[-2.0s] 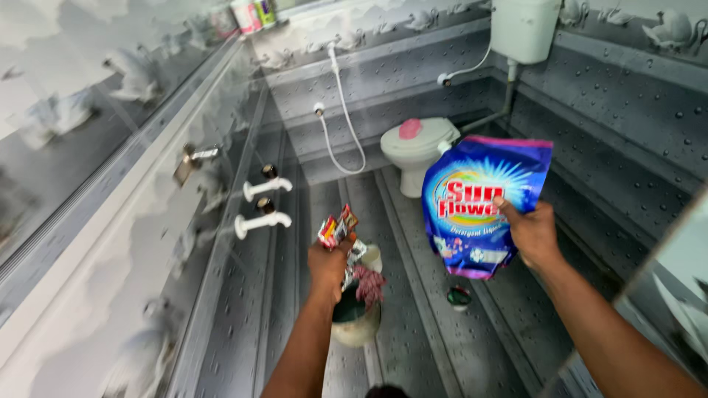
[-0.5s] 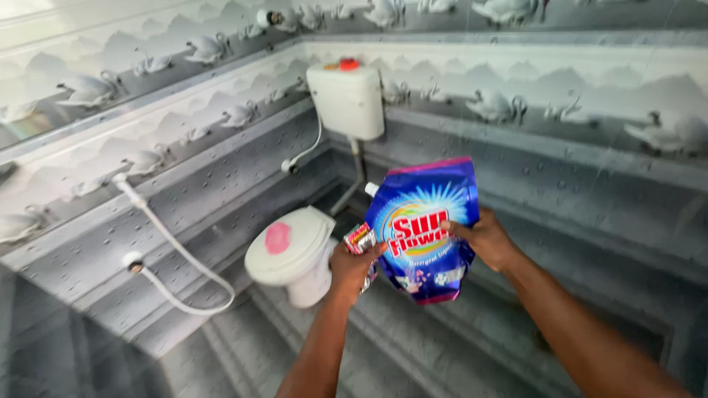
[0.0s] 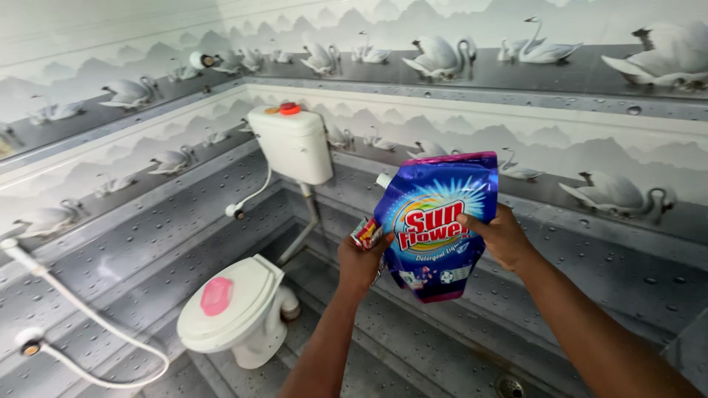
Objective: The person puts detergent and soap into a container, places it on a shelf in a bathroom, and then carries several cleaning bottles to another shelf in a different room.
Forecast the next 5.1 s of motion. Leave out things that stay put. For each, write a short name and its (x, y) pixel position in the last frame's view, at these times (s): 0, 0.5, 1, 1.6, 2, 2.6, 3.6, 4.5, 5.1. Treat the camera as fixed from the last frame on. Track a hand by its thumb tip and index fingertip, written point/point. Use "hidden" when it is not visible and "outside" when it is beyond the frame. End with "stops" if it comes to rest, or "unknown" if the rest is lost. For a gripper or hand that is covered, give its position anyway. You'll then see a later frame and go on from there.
blue Sun Flower detergent pouch: (436, 227) (505, 187) (513, 125) outside outside outside hidden outside outside
bunch of red and silver sachets: (367, 234) (434, 174) (452, 112) outside outside outside outside outside outside
left hand: (390, 236)/(384, 230) (458, 178)/(452, 173) (472, 112)/(467, 107) outside outside outside outside outside outside
right hand: (460, 218)/(456, 207) (539, 167)/(539, 163) (549, 105)/(551, 98) outside outside outside unknown

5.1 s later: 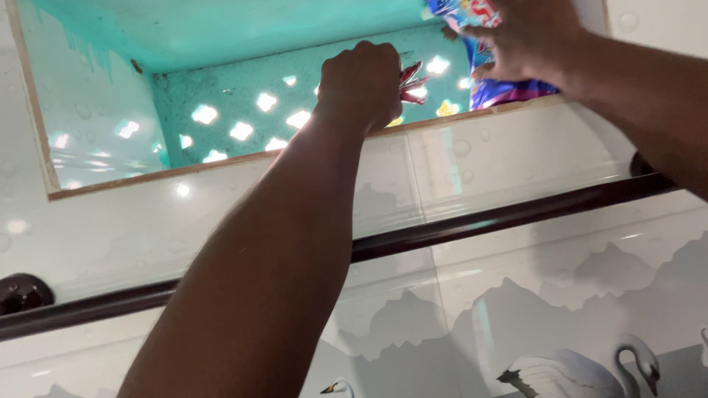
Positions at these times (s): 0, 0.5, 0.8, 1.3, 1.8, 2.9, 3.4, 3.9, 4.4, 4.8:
bunch of red and silver sachets: (410, 84) (410, 82) (405, 81) (402, 78) (383, 79) outside hidden hidden hidden hidden
left hand: (395, 99)/(381, 75) (395, 101)/(384, 76) (395, 99)/(378, 73) (382, 95)/(370, 69) (369, 97)/(351, 73) outside unknown
right hand: (476, 73)/(462, 26) (475, 105)/(470, 62) (492, 119)/(475, 104) (486, 97)/(467, 48) (478, 92)/(493, 48) unknown

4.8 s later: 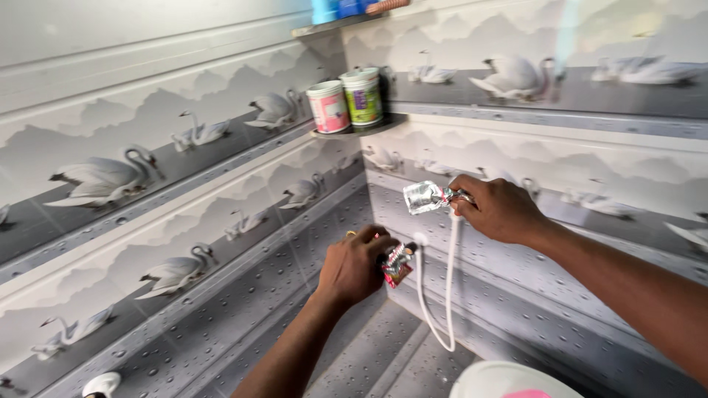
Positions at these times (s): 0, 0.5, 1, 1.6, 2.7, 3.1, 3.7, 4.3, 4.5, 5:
bunch of red and silver sachets: (397, 265) (330, 197) (321, 161) (340, 118) (344, 149) (392, 204) (502, 326) outside outside outside
pink and white plastic tub: (329, 107) (329, 107) (329, 107) (328, 100) (330, 124) (383, 177) (499, 291) outside outside outside
round white plastic lid: (360, 74) (360, 74) (360, 74) (357, 71) (385, 87) (443, 148) (618, 304) outside outside outside
left hand: (387, 261)/(397, 241) (320, 199)/(319, 161) (301, 160)/(303, 147) (324, 114)/(328, 105) (323, 144)/(325, 131) (368, 194)/(372, 183) (483, 305)/(491, 296) outside outside outside
right hand: (455, 205)/(453, 191) (338, 177)/(338, 169) (348, 139)/(349, 136) (370, 83)/(363, 70) (392, 115)/(387, 106) (450, 178)/(446, 169) (617, 345)/(614, 328) outside outside outside

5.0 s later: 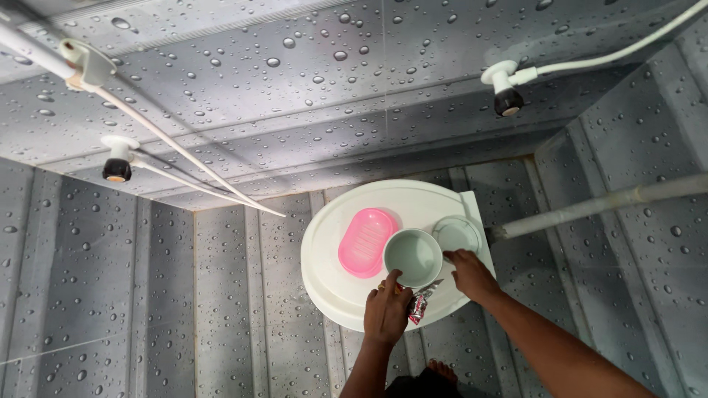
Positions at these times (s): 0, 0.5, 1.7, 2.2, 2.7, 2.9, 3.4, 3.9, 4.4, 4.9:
bunch of red and silver sachets: (420, 304) (396, 294) (418, 271) (426, 248) (415, 253) (407, 259) stops
round white plastic lid: (456, 238) (457, 246) (457, 246) (457, 246) (457, 246) (457, 246) (457, 246) (458, 244) (457, 232) (410, 253)
left hand: (409, 301)/(407, 299) (402, 308)/(394, 297) (385, 252)/(394, 241) (367, 248)/(378, 241) (356, 257)/(376, 239) (357, 258)/(377, 241) (405, 267)/(375, 248) (398, 273)/(377, 259) (366, 253)/(376, 255) (389, 263)/(380, 255)
right hand: (455, 273)/(445, 254) (458, 262)/(455, 243) (415, 255)/(407, 241) (456, 246)/(459, 219) (446, 251)/(446, 224) (441, 251)/(437, 232) (464, 252)/(472, 233) (470, 251)/(483, 231) (470, 243)/(473, 228) (418, 282)/(411, 269)

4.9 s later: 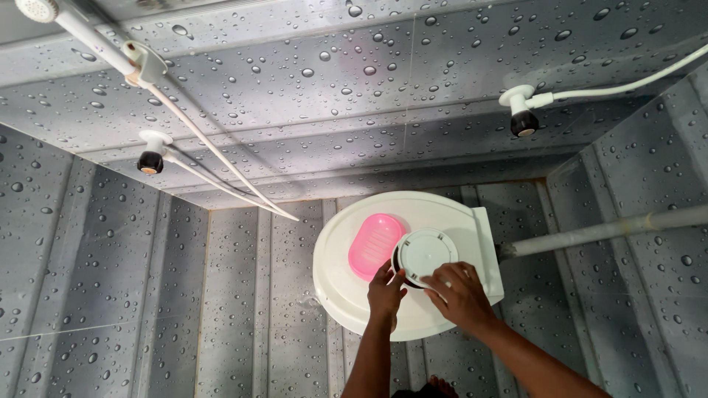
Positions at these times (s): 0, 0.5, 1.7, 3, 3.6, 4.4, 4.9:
bunch of red and silver sachets: (418, 269) (418, 269) (488, 213) (418, 233) hidden hidden hidden
pink and white plastic tub: (414, 269) (414, 269) (492, 215) (427, 282) (377, 307) (398, 345) (431, 340)
round white plastic lid: (426, 258) (421, 248) (579, 255) hidden hidden hidden hidden
left hand: (401, 270)/(393, 262) (403, 282)/(394, 262) (487, 291)/(445, 204) (445, 327)/(305, 231) (389, 370)/(290, 240) (386, 383)/(316, 271) outside/(379, 247)
right hand: (429, 290)/(423, 276) (415, 279)/(428, 225) (584, 225)/(530, 204) (666, 388)/outside outside/(397, 238) outside/(424, 260) outside/(514, 236)

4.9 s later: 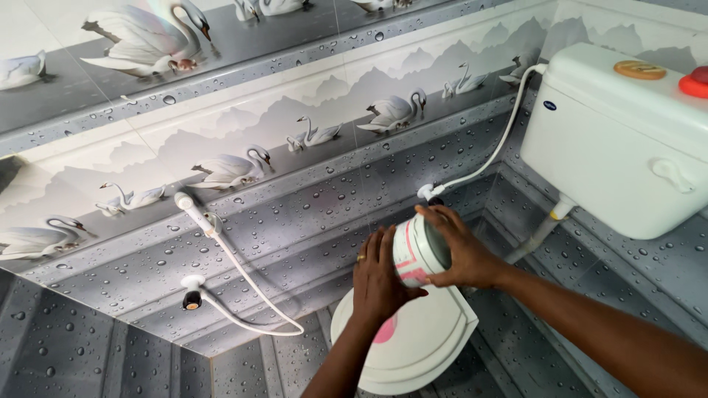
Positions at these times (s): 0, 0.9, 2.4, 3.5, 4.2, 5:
pink and white plastic tub: (415, 252) (408, 241) (498, 222) hidden hidden hidden
round white plastic lid: (435, 242) (448, 230) (514, 178) hidden hidden hidden
left hand: (422, 295)/(390, 227) (376, 235)/(366, 218) (445, 227)/(483, 223) unknown
right hand: (428, 284)/(418, 206) (447, 246)/(447, 194) (508, 266)/(531, 201) unknown

